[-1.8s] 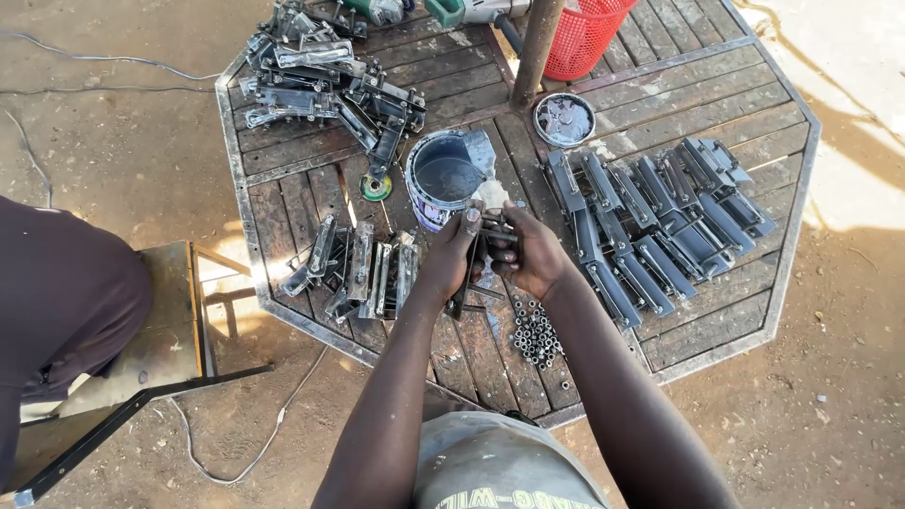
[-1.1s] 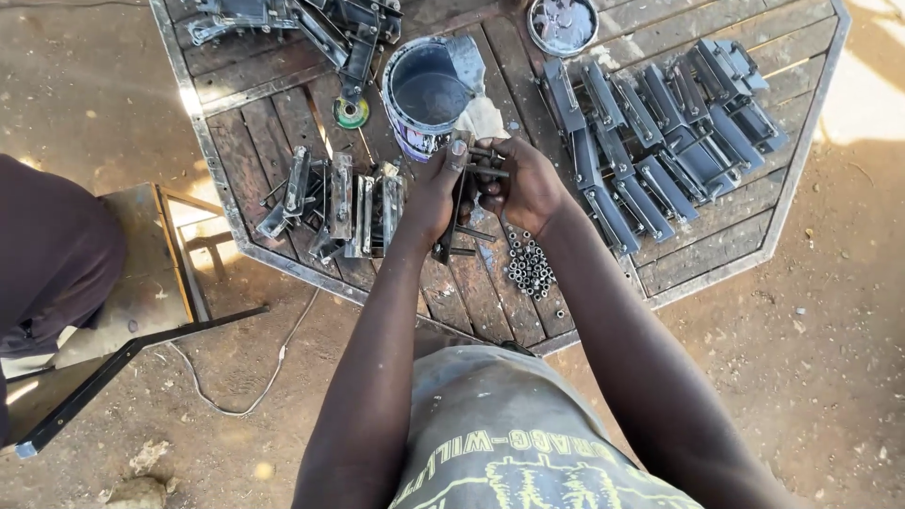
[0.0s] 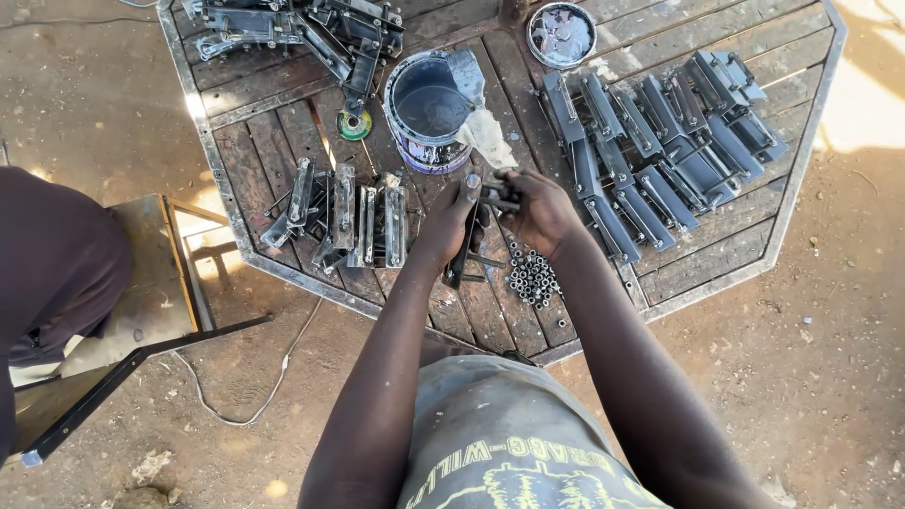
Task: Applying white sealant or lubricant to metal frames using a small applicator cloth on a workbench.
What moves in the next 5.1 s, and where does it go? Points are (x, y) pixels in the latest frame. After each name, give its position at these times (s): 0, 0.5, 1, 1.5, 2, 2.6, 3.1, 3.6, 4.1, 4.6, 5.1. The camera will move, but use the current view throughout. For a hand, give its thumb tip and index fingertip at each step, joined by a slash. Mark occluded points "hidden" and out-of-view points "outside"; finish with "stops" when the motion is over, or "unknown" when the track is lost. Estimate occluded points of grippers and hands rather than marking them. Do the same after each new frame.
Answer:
angled metal bracket with bolts: (467, 232) (396, 217) (393, 215) (385, 225) stops
angled metal bracket with bolts: (361, 78) (361, 78) (361, 78) (361, 78) (367, 56) (317, 90) (369, 169) (433, 227) (457, 224) (433, 194) (429, 215)
left hand: (475, 179)/(486, 189) (412, 219)/(381, 208) (408, 231)/(391, 227) (361, 134)/(357, 137) (371, 87)/(362, 78) (313, 90)/(310, 101) (387, 113)/(375, 139) (425, 175)/(404, 200) (446, 166)/(428, 190) (421, 139)/(397, 165) (413, 150)/(385, 168)
right hand: (508, 173)/(505, 176) (562, 258)/(562, 261) (555, 249)/(557, 245) (409, 218)/(402, 215) (343, 128)/(340, 131) (335, 89)/(342, 87) (389, 174)/(391, 150) (478, 243)/(464, 219) (486, 219)/(482, 219) (501, 224)/(502, 216) (472, 217)/(460, 215)

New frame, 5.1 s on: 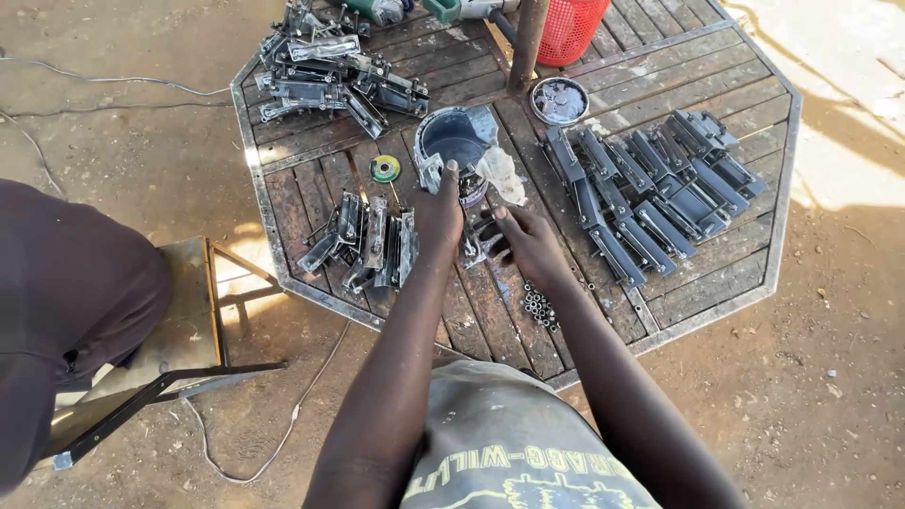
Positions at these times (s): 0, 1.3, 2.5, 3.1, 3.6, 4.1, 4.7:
angled metal bracket with bolts: (460, 216) (441, 240) (477, 245) (483, 239) (481, 239) stops
left hand: (447, 163)/(420, 187) (433, 188)/(417, 212) (497, 212)/(466, 224) (501, 206)/(466, 218) (494, 206)/(463, 217) (493, 201)/(465, 212) (492, 196)/(464, 206)
right hand: (498, 211)/(487, 214) (476, 250)/(468, 237) (514, 210)/(508, 220) (508, 215)/(508, 210) (506, 222)/(506, 213) (514, 206)/(505, 214) (510, 209)/(507, 203)

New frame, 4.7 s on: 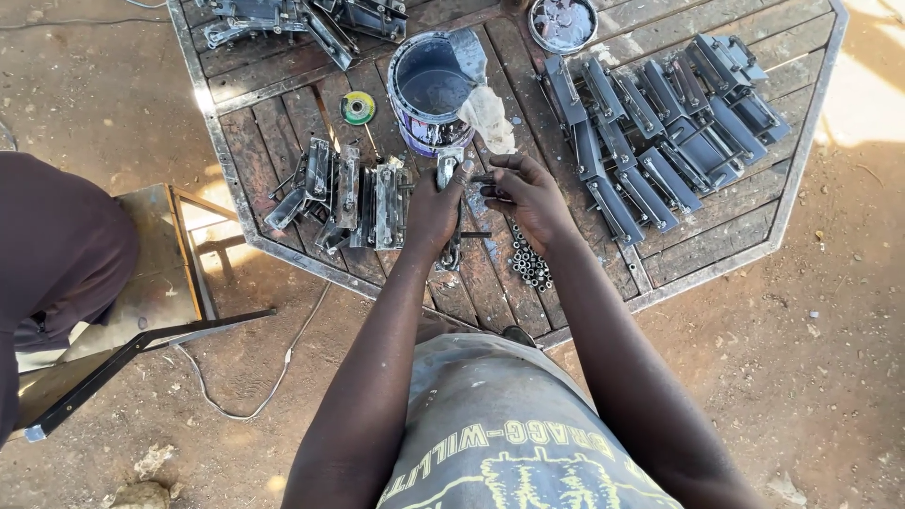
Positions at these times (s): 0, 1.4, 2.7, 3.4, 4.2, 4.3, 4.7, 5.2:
angled metal bracket with bolts: (451, 209) (466, 217) (483, 212) (479, 217) stops
left hand: (472, 158)/(442, 164) (467, 165)/(471, 176) (498, 151)/(496, 173) (492, 162)/(493, 184) (494, 161)/(497, 184) (493, 167)/(494, 189) (486, 159)/(489, 179) (489, 165)/(494, 185)
right hand: (494, 171)/(491, 162) (533, 182)/(511, 159) (524, 161)/(517, 183) (526, 159)/(512, 164) (509, 177)/(507, 169) (514, 179)/(509, 159) (524, 167)/(515, 163) (518, 181)/(515, 168)

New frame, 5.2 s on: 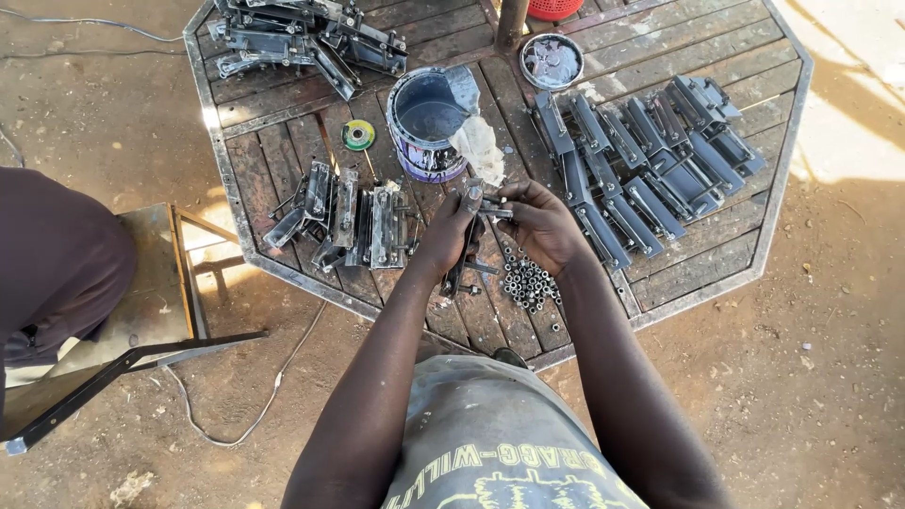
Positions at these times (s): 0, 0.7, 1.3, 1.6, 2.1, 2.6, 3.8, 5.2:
angled metal bracket with bolts: (465, 239) (467, 238) (466, 239) (455, 229) (428, 231) (432, 231) (447, 209) (426, 145)
left hand: (478, 184)/(482, 203) (478, 185)/(482, 203) (475, 189)/(480, 206) (454, 173)/(463, 189) (396, 185)/(413, 203) (400, 182)/(416, 203) (435, 155)/(444, 180) (437, 80)/(444, 118)
right hand: (505, 200)/(503, 188) (511, 200)/(506, 185) (508, 203)/(502, 191) (500, 214)/(495, 221) (468, 263)/(470, 255) (476, 243)/(473, 248) (479, 246)/(477, 236) (442, 174)/(443, 173)

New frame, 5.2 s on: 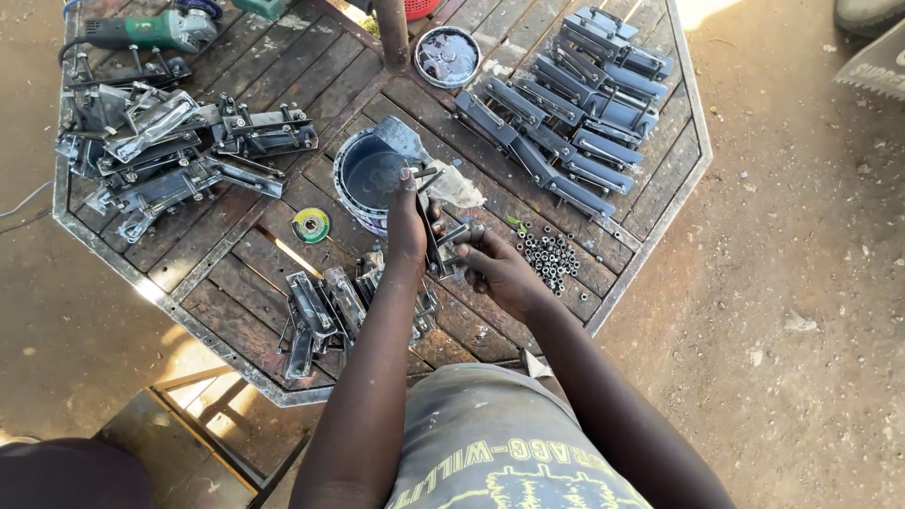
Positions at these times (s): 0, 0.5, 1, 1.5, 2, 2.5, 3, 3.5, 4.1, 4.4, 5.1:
angled metal bracket with bolts: (427, 229) (416, 231) (422, 228) (424, 228) (422, 227) (424, 226) (428, 226) (429, 223) (427, 226) (410, 234) (359, 289)
left hand: (404, 165)/(424, 192) (394, 173)/(412, 197) (401, 172)/(418, 196) (401, 167)/(425, 194) (398, 168)/(420, 197) (405, 167)/(420, 193) (409, 166)/(420, 194) (414, 161)/(425, 191) (408, 169)/(421, 193) (404, 179)/(406, 202) (362, 280)/(335, 282)
right hand: (461, 250)/(456, 246) (452, 257)/(449, 257) (462, 251)/(451, 249) (460, 271)/(450, 253) (459, 248)/(450, 256) (464, 262)/(454, 250) (463, 257)/(451, 246) (467, 243)/(457, 252) (471, 262)/(460, 244) (472, 254)/(463, 256) (521, 270)/(525, 264)

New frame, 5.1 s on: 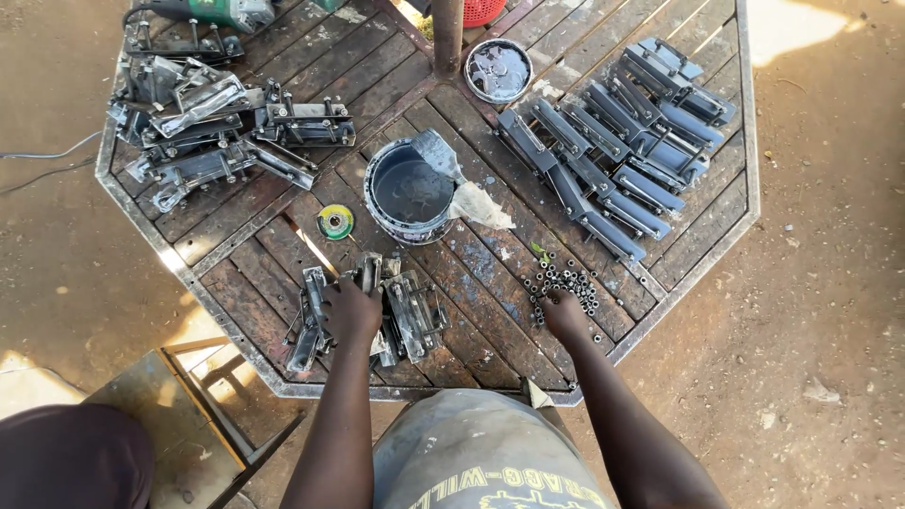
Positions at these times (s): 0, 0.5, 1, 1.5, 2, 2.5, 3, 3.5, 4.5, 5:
angled metal bracket with bolts: (310, 116) (310, 116) (310, 116) (313, 122) (254, 133) (450, 296) (472, 319) (471, 319) (470, 288) (480, 250)
short dark metal bracket: hidden (308, 124) (308, 124) (323, 135) (258, 154) (473, 300) (512, 329) (519, 372) stops
left hand: (374, 288)/(348, 284) (335, 228)/(317, 235) (311, 118)/(299, 89) (338, 145)/(334, 124) (237, 139)/(229, 136) (459, 286)/(457, 288) (483, 304)/(478, 311) (450, 282)/(481, 294) (474, 246)/(453, 258) (479, 211)/(450, 221)
right hand: (536, 303)/(541, 296) (458, 294)/(456, 291) (386, 270)/(377, 266) (406, 265)/(395, 262) (411, 261)/(400, 258) (445, 315)/(459, 293) (525, 331)/(519, 329) (493, 313)/(504, 312) (509, 306)/(506, 307) (514, 285)/(519, 264)

